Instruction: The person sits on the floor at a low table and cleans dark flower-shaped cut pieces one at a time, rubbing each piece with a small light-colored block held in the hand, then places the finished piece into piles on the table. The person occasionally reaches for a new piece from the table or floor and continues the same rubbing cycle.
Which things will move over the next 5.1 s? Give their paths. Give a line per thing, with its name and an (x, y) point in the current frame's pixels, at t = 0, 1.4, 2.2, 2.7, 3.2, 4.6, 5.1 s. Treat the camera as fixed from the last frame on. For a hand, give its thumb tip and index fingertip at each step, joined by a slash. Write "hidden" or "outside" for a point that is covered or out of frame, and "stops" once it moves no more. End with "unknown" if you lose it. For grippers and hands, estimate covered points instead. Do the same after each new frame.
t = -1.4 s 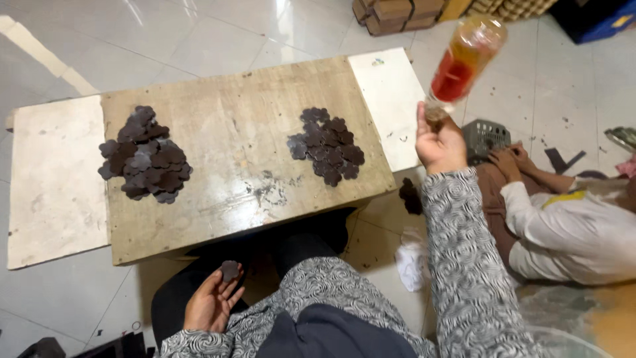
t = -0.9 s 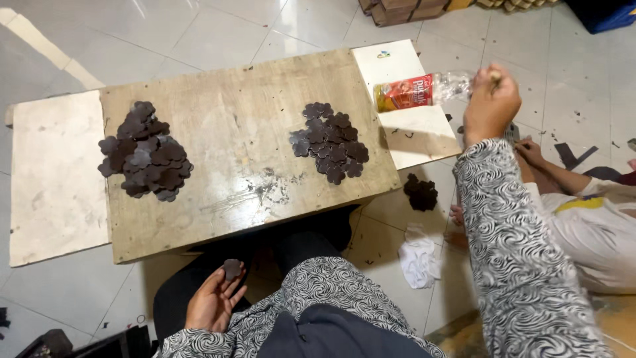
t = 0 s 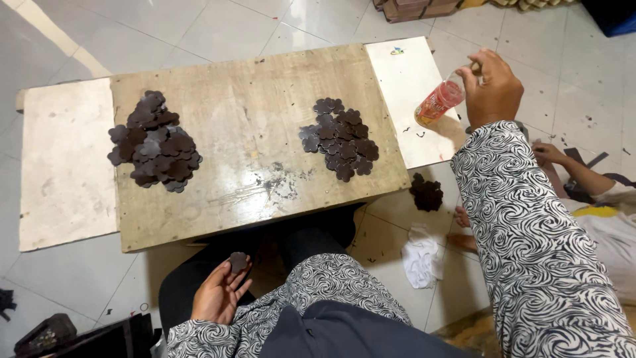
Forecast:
small pale yellow rubbing block: (476, 68) (175, 279) (166, 301) (161, 316) (182, 292) (288, 249) (280, 252)
dark brown flower-shaped piece: (238, 262) (187, 287) (191, 291) (194, 282) (185, 289) (239, 269) (236, 273)
left hand: (225, 264)/(238, 256) (183, 300)/(192, 273) (187, 305)/(199, 277) (172, 300)/(197, 277) (161, 302)/(185, 280) (233, 280)/(240, 264) (232, 274)/(241, 265)
right hand: (460, 71)/(474, 54) (189, 285)/(174, 257) (186, 303)/(161, 304) (184, 326)/(168, 322) (201, 299)/(185, 287) (290, 246)/(290, 239) (276, 245)/(277, 239)

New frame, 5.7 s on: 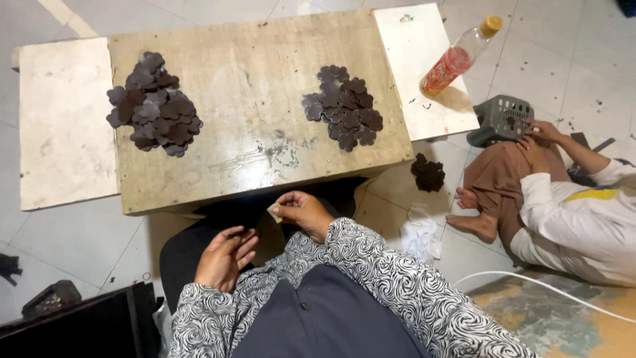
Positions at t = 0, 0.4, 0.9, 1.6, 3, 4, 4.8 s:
small pale yellow rubbing block: (275, 212) (274, 211) (275, 211) (280, 203) (206, 234) (213, 240) (209, 232)
dark brown flower-shaped piece: (237, 237) (236, 234) (243, 235) (237, 232) (215, 239) (225, 249) (231, 242)
left hand: (238, 234)/(243, 225) (223, 232)/(240, 223) (234, 233)/(243, 225) (230, 235)/(234, 219) (213, 251)/(216, 224) (222, 259)/(211, 224) (232, 250)/(238, 229)
right hand: (269, 205)/(270, 199) (268, 204)/(269, 199) (269, 205)/(271, 199) (279, 195)/(278, 191) (224, 249)/(205, 238) (230, 257)/(216, 248) (225, 240)/(208, 231)

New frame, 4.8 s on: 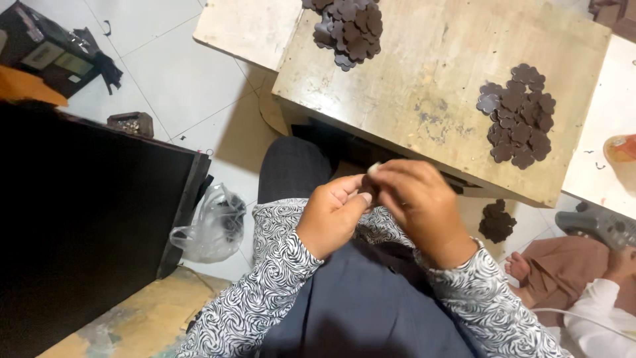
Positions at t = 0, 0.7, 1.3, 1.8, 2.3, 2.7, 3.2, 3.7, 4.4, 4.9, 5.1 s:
small pale yellow rubbing block: (375, 170) (375, 180) (423, 175) (382, 193) (388, 178) (376, 183) (363, 190) (373, 183) (496, 132) (584, 157) (585, 148)
dark brown flower-shaped piece: (369, 188) (378, 191) (386, 193) (374, 184) (367, 183) (371, 183) (351, 174) (360, 179) (354, 163) hidden hidden
left hand: (366, 196)/(383, 181) (366, 207)/(382, 190) (376, 206)/(391, 189) (367, 195)/(382, 183) (361, 192)/(375, 176) (357, 181)/(380, 182) (333, 167)/(358, 165) (360, 191)/(372, 170) (349, 167)/(351, 161) (364, 54)/(324, 36) (383, 85)/(337, 43)
right hand: (381, 185)/(379, 169) (378, 207)/(380, 188) (423, 196)/(429, 181) (388, 214)/(390, 198) (393, 193)/(391, 175) (368, 221)/(361, 207) (375, 211)/(367, 197) (383, 202)/(383, 185) (498, 132)/(505, 126) (603, 150)/(610, 147) (606, 139)/(611, 138)

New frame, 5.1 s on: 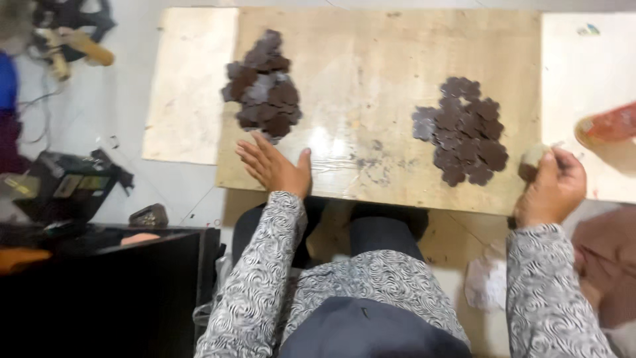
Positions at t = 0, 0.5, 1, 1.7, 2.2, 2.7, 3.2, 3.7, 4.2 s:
small pale yellow rubbing block: (536, 156) (530, 153) (528, 155) (526, 155) (529, 159) (546, 170) (540, 171) (544, 168) (547, 168)
dark brown flower-shaped piece: hidden hidden hidden (412, 128) (401, 149) (367, 151) (313, 139) (305, 141) (304, 145)
left hand: (308, 148)/(247, 130) (310, 118)/(249, 91) (402, 142)/(388, 120) (408, 135)/(402, 131) (400, 151)/(395, 133) (368, 154)/(360, 145) (316, 138)/(304, 115) (305, 143)/(298, 132) (305, 148)/(297, 143)
right hand: (553, 142)/(560, 139) (545, 150)/(551, 141) (540, 150)/(547, 141) (535, 150)/(543, 142) (541, 148)/(547, 140) (551, 160)/(552, 149) (547, 155)/(553, 145) (531, 152)/(577, 145) (536, 150)/(563, 151)

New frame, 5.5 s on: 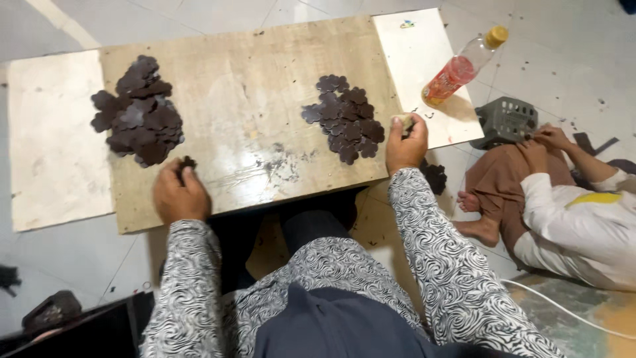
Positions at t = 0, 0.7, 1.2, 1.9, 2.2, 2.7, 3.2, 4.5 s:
small pale yellow rubbing block: (403, 121) (320, 179) (219, 240) (203, 254) (203, 260) (215, 235) (213, 259) (224, 233)
dark brown flower-shaped piece: (187, 165) (256, 197) (240, 212) (212, 236) (214, 233) (225, 245) (215, 236) (238, 237)
left hand: (188, 168)/(180, 162) (252, 207)/(250, 193) (230, 252)/(242, 231) (203, 250)/(219, 226) (204, 246)/(215, 221) (214, 253)/(226, 231) (205, 247)/(215, 224) (235, 248)/(242, 231)
right hand: (396, 108)/(409, 104) (320, 183)/(325, 169) (247, 243)/(221, 243) (223, 262)/(204, 255) (226, 267)/(206, 258) (230, 247)/(212, 237) (231, 267)/(214, 261) (238, 242)/(228, 228)

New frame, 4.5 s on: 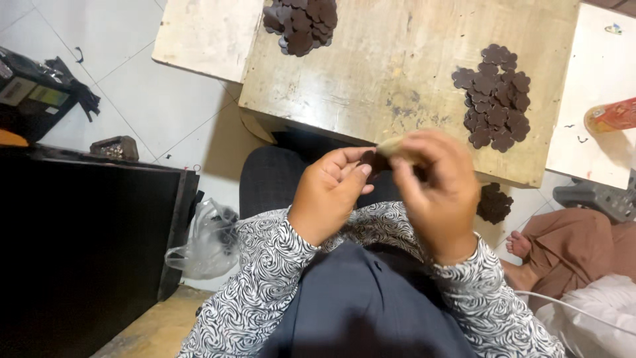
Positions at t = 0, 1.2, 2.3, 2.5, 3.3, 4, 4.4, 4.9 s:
small pale yellow rubbing block: (392, 147) (392, 154) (381, 149) (392, 156) (372, 166) hidden hidden (399, 163)
dark brown flower-shaped piece: (373, 161) (361, 163) (373, 172) (368, 162) (358, 169) (367, 171) stops
left hand: (366, 169)/(376, 157) (351, 172)/(365, 152) (365, 179)/(376, 161) (362, 174)/(374, 158) (355, 175)/(370, 148) (373, 182)/(391, 161) (372, 182)/(388, 158) (366, 176)/(381, 156)
right hand: (397, 164)/(404, 144) (397, 170)/(395, 154) (389, 163)/(386, 147) (401, 170)/(398, 155) (379, 180)/(379, 165) (389, 179)/(388, 165) (398, 178)/(400, 164) (403, 173)/(412, 159)

